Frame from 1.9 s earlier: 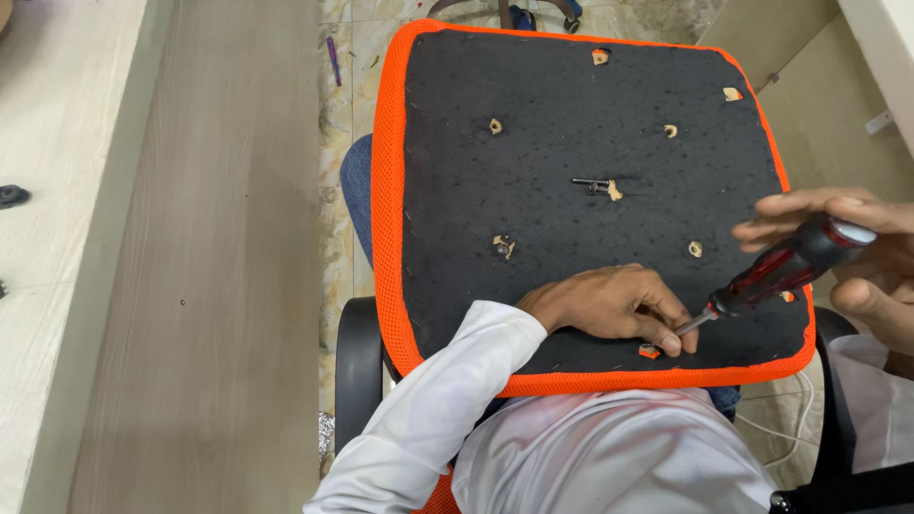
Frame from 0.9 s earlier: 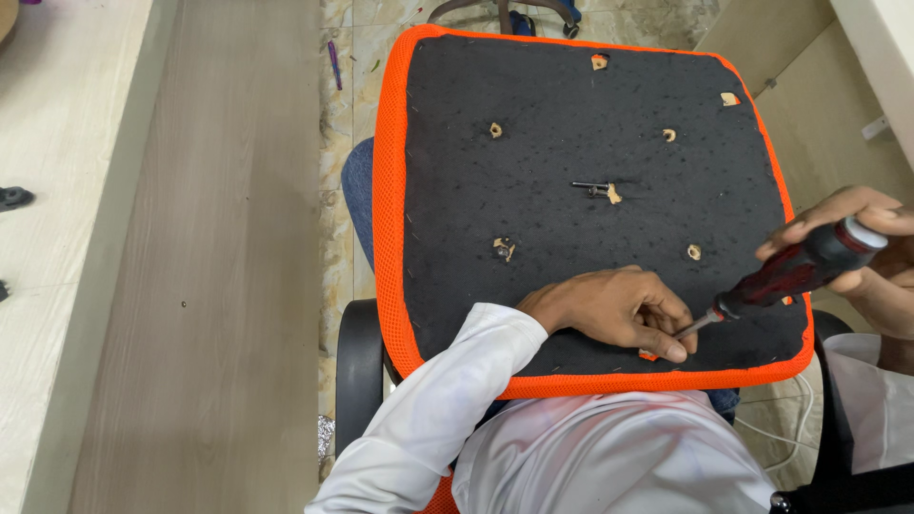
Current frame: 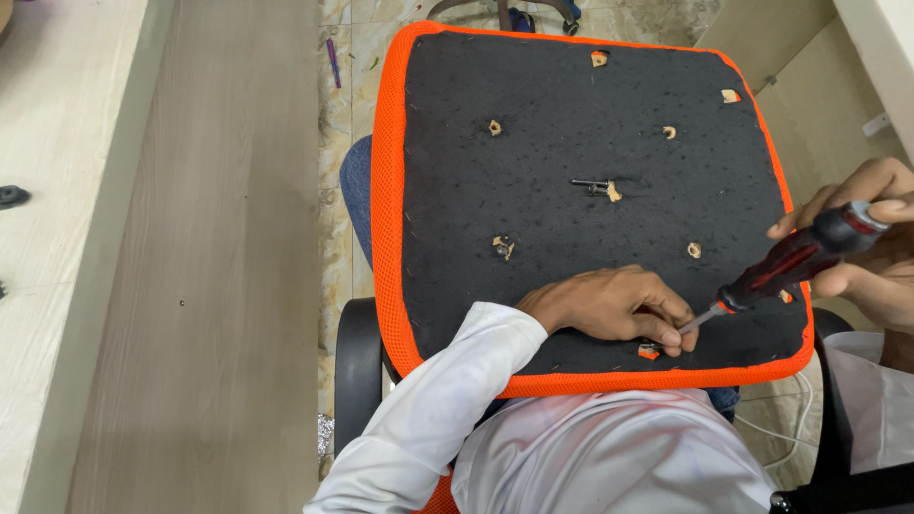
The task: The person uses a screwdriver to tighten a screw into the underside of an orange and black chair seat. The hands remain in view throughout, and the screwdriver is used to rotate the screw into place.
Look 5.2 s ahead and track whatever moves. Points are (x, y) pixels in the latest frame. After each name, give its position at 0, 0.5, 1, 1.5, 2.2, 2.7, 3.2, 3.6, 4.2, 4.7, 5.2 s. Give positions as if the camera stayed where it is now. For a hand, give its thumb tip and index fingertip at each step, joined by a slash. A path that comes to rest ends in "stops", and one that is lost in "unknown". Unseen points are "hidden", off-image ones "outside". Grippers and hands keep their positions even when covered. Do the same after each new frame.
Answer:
right hand: (822, 287)/(872, 205) (833, 276)/(883, 215) (856, 270)/(862, 204) (865, 270)/(862, 217) (862, 280)/(865, 222) (815, 278)/(848, 218) (823, 256)/(810, 214) (843, 306)/(874, 224) (809, 287)/(855, 209) (857, 266)/(847, 216) (851, 276)/(853, 211)

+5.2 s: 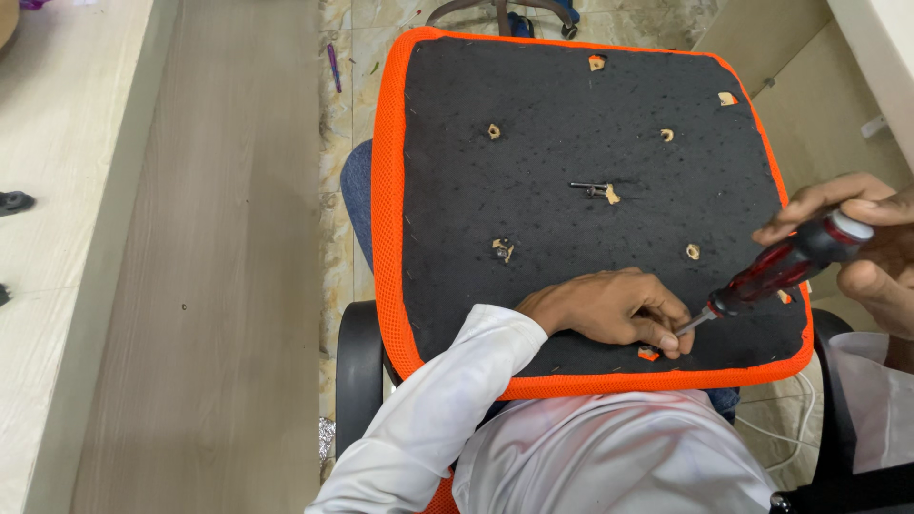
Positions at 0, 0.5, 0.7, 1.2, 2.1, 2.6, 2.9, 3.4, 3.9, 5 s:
right hand: (848, 276)/(850, 211) (829, 283)/(870, 220) (830, 269)/(833, 196) (811, 281)/(845, 206) (816, 282)/(852, 201) (830, 268)/(861, 216) (823, 287)/(866, 211) (826, 255)/(858, 205) (833, 282)/(865, 215) (821, 297)/(868, 218)

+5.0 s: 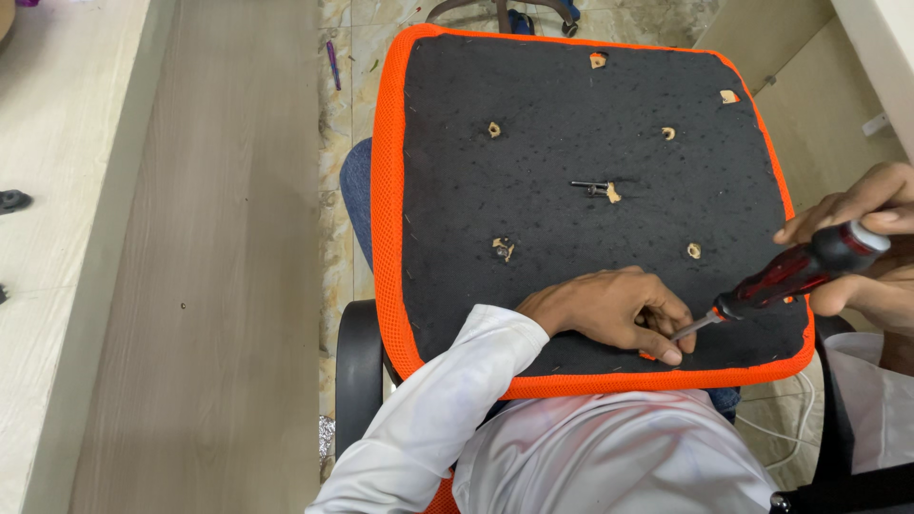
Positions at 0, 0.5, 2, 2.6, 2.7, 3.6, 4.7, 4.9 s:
red and black screwdriver: (784, 274) (767, 254) (775, 263) (784, 264) (781, 260) (785, 276) (772, 260) (779, 260)
right hand: (820, 297)/(867, 218) (811, 255)/(846, 186) (845, 269)/(850, 213) (827, 268)/(863, 210) (823, 259)/(865, 202) (792, 292)/(812, 229) (800, 273)/(815, 203) (824, 245)/(829, 189)

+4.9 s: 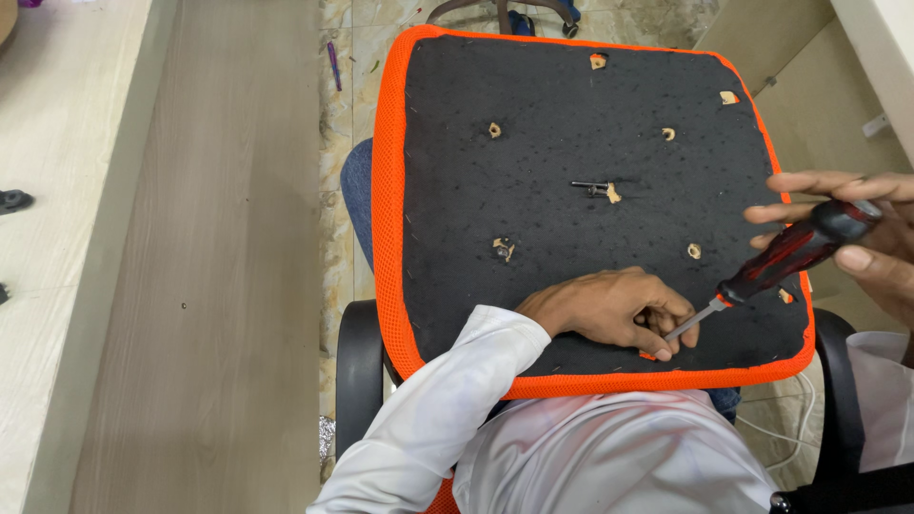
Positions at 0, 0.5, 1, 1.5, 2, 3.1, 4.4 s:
red and black screwdriver: (780, 258) (783, 271) (785, 264) (764, 267) (772, 270) (755, 264) (763, 269)
right hand: (825, 244)/(830, 187) (808, 290)/(832, 202) (827, 258)/(843, 208) (844, 286)/(844, 223) (818, 279)/(832, 220) (811, 293)/(821, 206) (794, 297)/(842, 211)

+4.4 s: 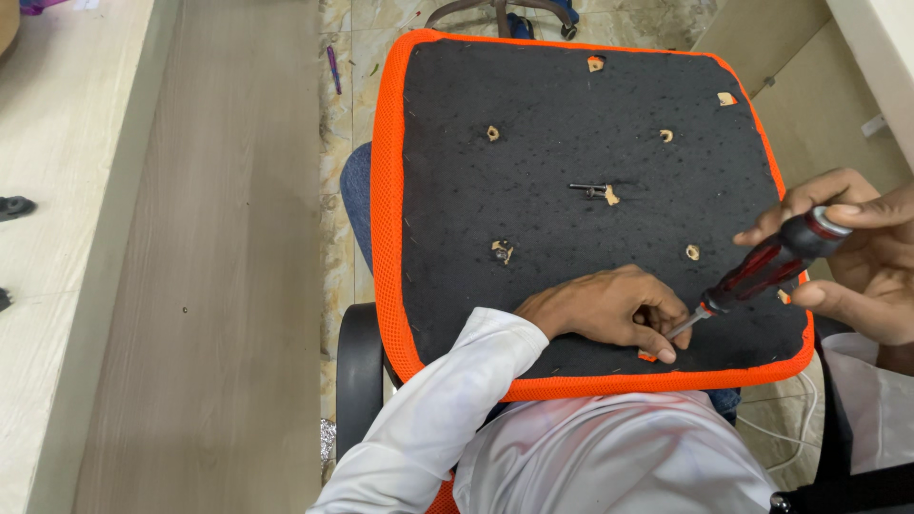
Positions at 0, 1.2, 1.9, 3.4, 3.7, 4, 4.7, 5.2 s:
red and black screwdriver: (760, 268) (764, 263) (767, 268) (771, 291) (761, 259) (769, 284) (757, 264) (763, 270)
right hand: (792, 296)/(838, 210) (796, 252)/(825, 195) (792, 298)/(830, 205) (824, 311)/(870, 248) (794, 257)/(834, 201) (819, 298)/(856, 240) (798, 275)/(836, 210) (786, 299)/(833, 206)

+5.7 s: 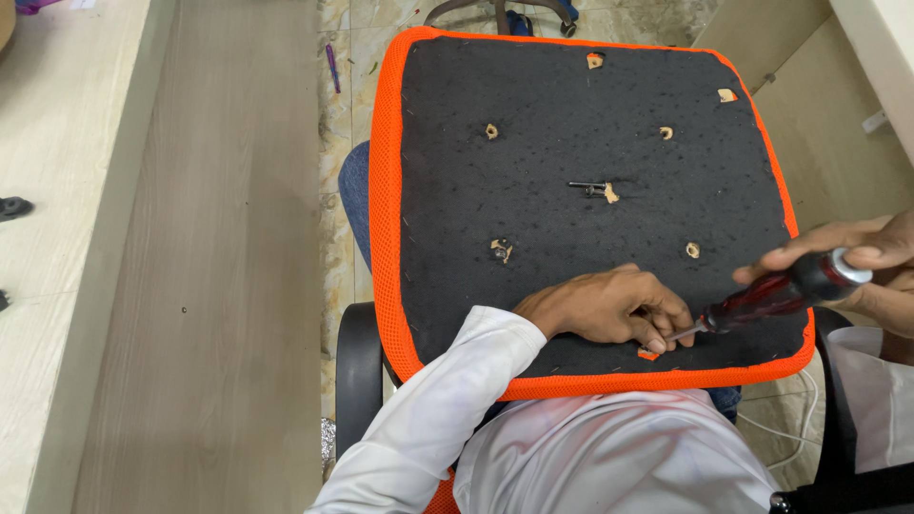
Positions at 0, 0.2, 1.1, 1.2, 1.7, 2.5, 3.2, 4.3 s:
red and black screwdriver: (768, 297) (771, 287) (749, 257) (754, 258) (764, 276) (757, 263) (764, 291) (757, 272)
left hand: (666, 354)/(688, 343) (668, 353)/(690, 345) (666, 359)/(666, 341) (664, 356)/(683, 342) (670, 363)/(688, 343) (664, 363)/(681, 344) (660, 366)/(679, 349) (667, 365)/(662, 351)
right hand: (806, 282)/(773, 263) (815, 310)/(859, 244) (790, 266)/(828, 203) (787, 262)/(825, 204) (780, 297)/(825, 209) (777, 284)/(823, 203) (800, 316)/(840, 239) (795, 279)/(831, 212)

